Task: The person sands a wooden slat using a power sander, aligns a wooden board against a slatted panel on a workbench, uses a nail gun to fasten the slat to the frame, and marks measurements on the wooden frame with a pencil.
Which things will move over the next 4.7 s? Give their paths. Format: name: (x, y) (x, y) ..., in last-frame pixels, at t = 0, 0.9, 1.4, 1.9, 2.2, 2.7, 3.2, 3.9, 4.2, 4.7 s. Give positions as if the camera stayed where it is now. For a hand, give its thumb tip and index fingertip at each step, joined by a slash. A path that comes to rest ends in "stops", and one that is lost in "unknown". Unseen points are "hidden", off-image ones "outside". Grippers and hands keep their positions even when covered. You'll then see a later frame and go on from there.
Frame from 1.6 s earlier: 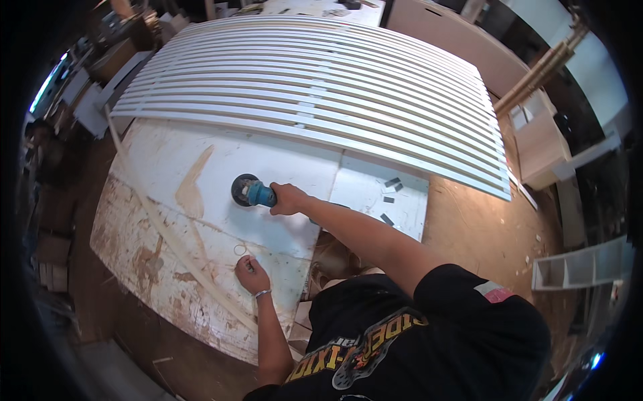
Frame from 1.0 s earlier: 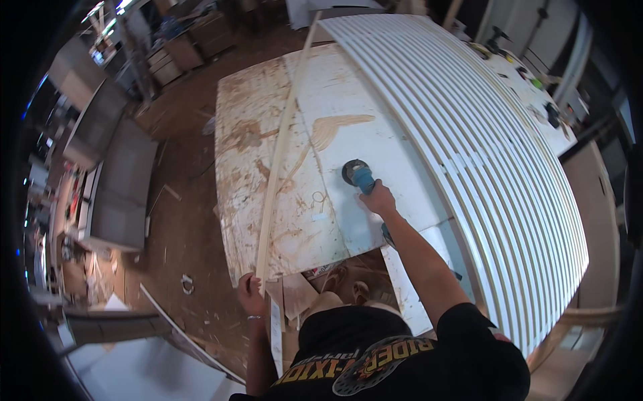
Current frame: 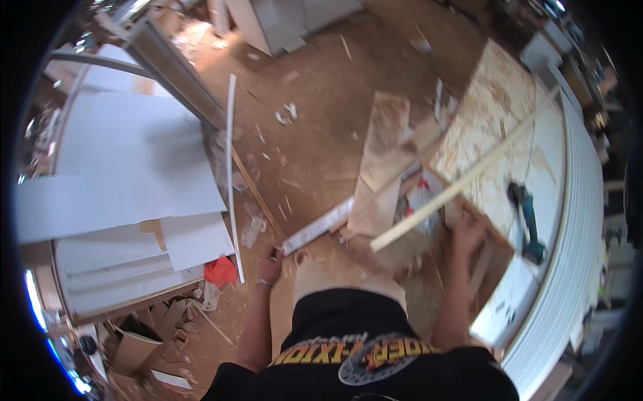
left hand: (280, 250)/(277, 247) (335, 103)/(333, 105) (280, 102)/(276, 103) (408, 5)/(410, 7) (433, 9)/(433, 11) (452, 24)/(451, 25) (524, 39)/(524, 41) (542, 72)/(541, 71) (573, 108)/(572, 108) (588, 154)/(587, 155)
right hand: (466, 215)/(480, 215) (454, 140)/(462, 147) (409, 69)/(412, 75) (449, 41)/(448, 47) (460, 43)/(461, 47) (498, 41)/(499, 45) (508, 66)/(507, 69) (578, 98)/(578, 100) (550, 98)/(547, 97) (595, 151)/(593, 150)

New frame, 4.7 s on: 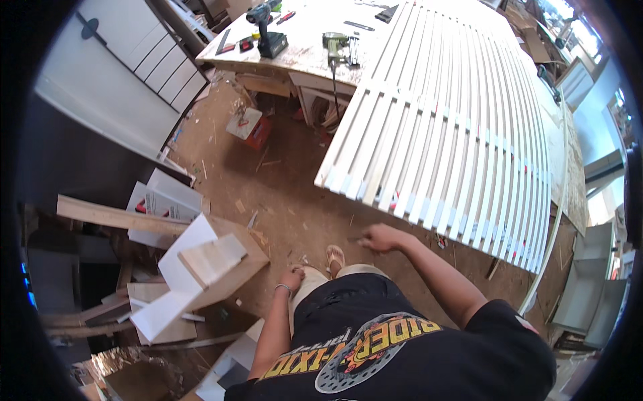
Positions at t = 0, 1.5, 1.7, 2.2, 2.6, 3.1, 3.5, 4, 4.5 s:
green pneumatic nail gun: (339, 47) (335, 62) (346, 73) (349, 86) (333, 85) (322, 83) (325, 82) (324, 83) (338, 84)
black air hose: (336, 95) hidden hidden (282, 106) hidden hidden hidden hidden hidden
left hand: (301, 270)/(303, 269) (293, 67)/(310, 80) (289, 82)/(308, 93) (318, 59)/(326, 60) (317, 60)/(324, 60) (319, 61)/(323, 59) (325, 53)/(325, 57) (326, 48)/(330, 49) (325, 55)/(330, 58)
right hand: (362, 245)/(370, 245) (325, 59)/(324, 60) (333, 70)/(328, 72) (326, 76)/(345, 80) (312, 75)/(334, 79) (303, 72)/(326, 78) (306, 72)/(328, 76) (306, 73)/(327, 76) (319, 71)/(337, 75)

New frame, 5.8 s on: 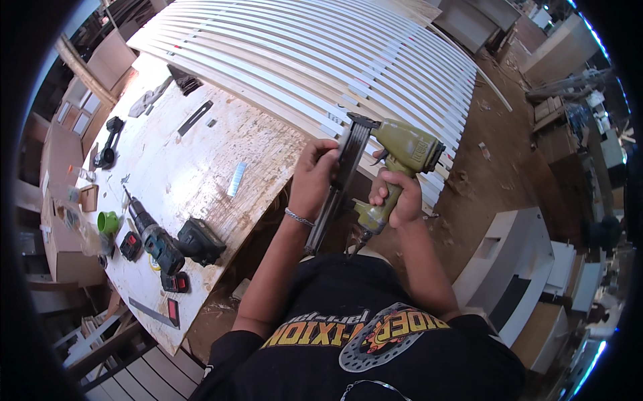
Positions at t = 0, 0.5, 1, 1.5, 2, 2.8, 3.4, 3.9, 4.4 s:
green pneumatic nail gun: (394, 155) (387, 154) (379, 153) (385, 157) (456, 216) (529, 258) (566, 218) (558, 196) (561, 134)
black air hose: (355, 251) hidden hidden hidden (384, 277) (499, 255) (517, 212) (520, 178) (538, 104)
left hand: (337, 152)/(334, 145) (333, 149)/(326, 143) (331, 148)/(328, 141) (341, 142)/(332, 138) (437, 176)/(425, 180) (524, 196)/(520, 207) (522, 199)/(515, 218) (505, 154)/(501, 153) (529, 87)/(529, 81)
right hand: (387, 172)/(375, 155) (380, 171)/(368, 155) (370, 172)/(358, 155) (373, 177)/(363, 159) (455, 224)/(444, 207) (529, 262)/(528, 249) (561, 216)/(560, 213) (552, 194)/(555, 196) (556, 133)/(557, 136)

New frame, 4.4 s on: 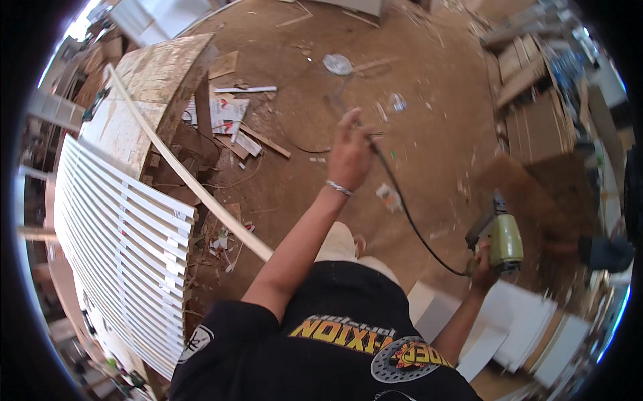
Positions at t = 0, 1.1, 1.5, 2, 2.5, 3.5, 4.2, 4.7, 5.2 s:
green pneumatic nail gun: (500, 241) (338, 17) outside outside outside hidden (101, 66) (92, 94) (81, 121)
black air hose: (402, 200) (289, 29) (345, 30) (265, 18) (219, 18) hidden (116, 51) hidden hidden
white cigarette: hidden hidden hidden hidden hidden (128, 55) (122, 74) hidden hidden
left hand: (376, 144)/(371, 124) (264, 95)/(264, 95) (228, 33)/(231, 37) outside outside (130, 52)/(133, 52) (122, 73)/(124, 71) (95, 108)/(97, 109) (84, 135)/(85, 133)
right hand: (480, 244)/(482, 251) (378, 76)/(384, 80) (310, 3)/(312, 3) (269, 1)/(273, 1) outside (176, 14)/(180, 13) (101, 67)/(102, 66) (93, 92)/(94, 90) (82, 119)/(82, 117)

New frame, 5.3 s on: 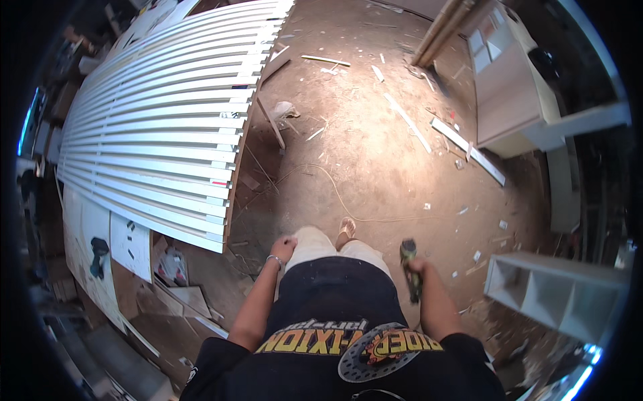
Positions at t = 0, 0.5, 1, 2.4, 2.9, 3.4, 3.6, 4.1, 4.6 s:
green pneumatic nail gun: (409, 259) (388, 60) (355, 46) (344, 61) (363, 55) (367, 39) (366, 31) (354, 33) (342, 24)
black air hose: hidden (413, 117) (407, 57) (402, 181) (280, 154) (280, 154) (280, 154) hidden hidden
left hand: (293, 240)/(294, 242) (292, 178)/(297, 180) (298, 130)/(301, 133) (440, 147)/(445, 149) (319, 115)/(312, 123) (286, 24)/(272, 18) (292, 16)/(274, 8) stops
right hand: (403, 265)/(404, 268) (396, 71)/(392, 62) (359, 47)/(360, 48) (351, 58)/(348, 62) (369, 60)/(368, 61) (372, 42)/(372, 43) (367, 36)/(369, 35) (354, 36)/(357, 36) (344, 27)/(347, 28)

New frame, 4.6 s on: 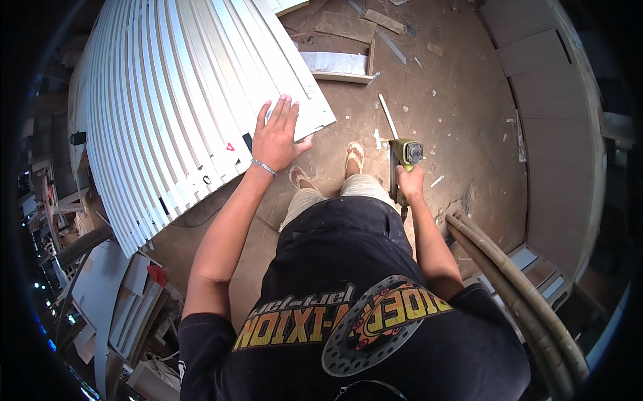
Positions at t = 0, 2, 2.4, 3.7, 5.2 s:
green pneumatic nail gun: (406, 158) (340, 119) (339, 127) (314, 125) (385, 125)
black air hose: hidden (448, 218) (422, 227) (438, 206) (413, 230)
left hand: (308, 134)/(296, 102) (255, 103)/(260, 83) (261, 107)/(262, 89) (275, 96)/(267, 74) (290, 142)/(279, 111)
right hand: (398, 168)/(403, 167) (339, 138)/(362, 141) (338, 147)/(357, 144) (314, 144)/(340, 143) (376, 139)/(380, 145)

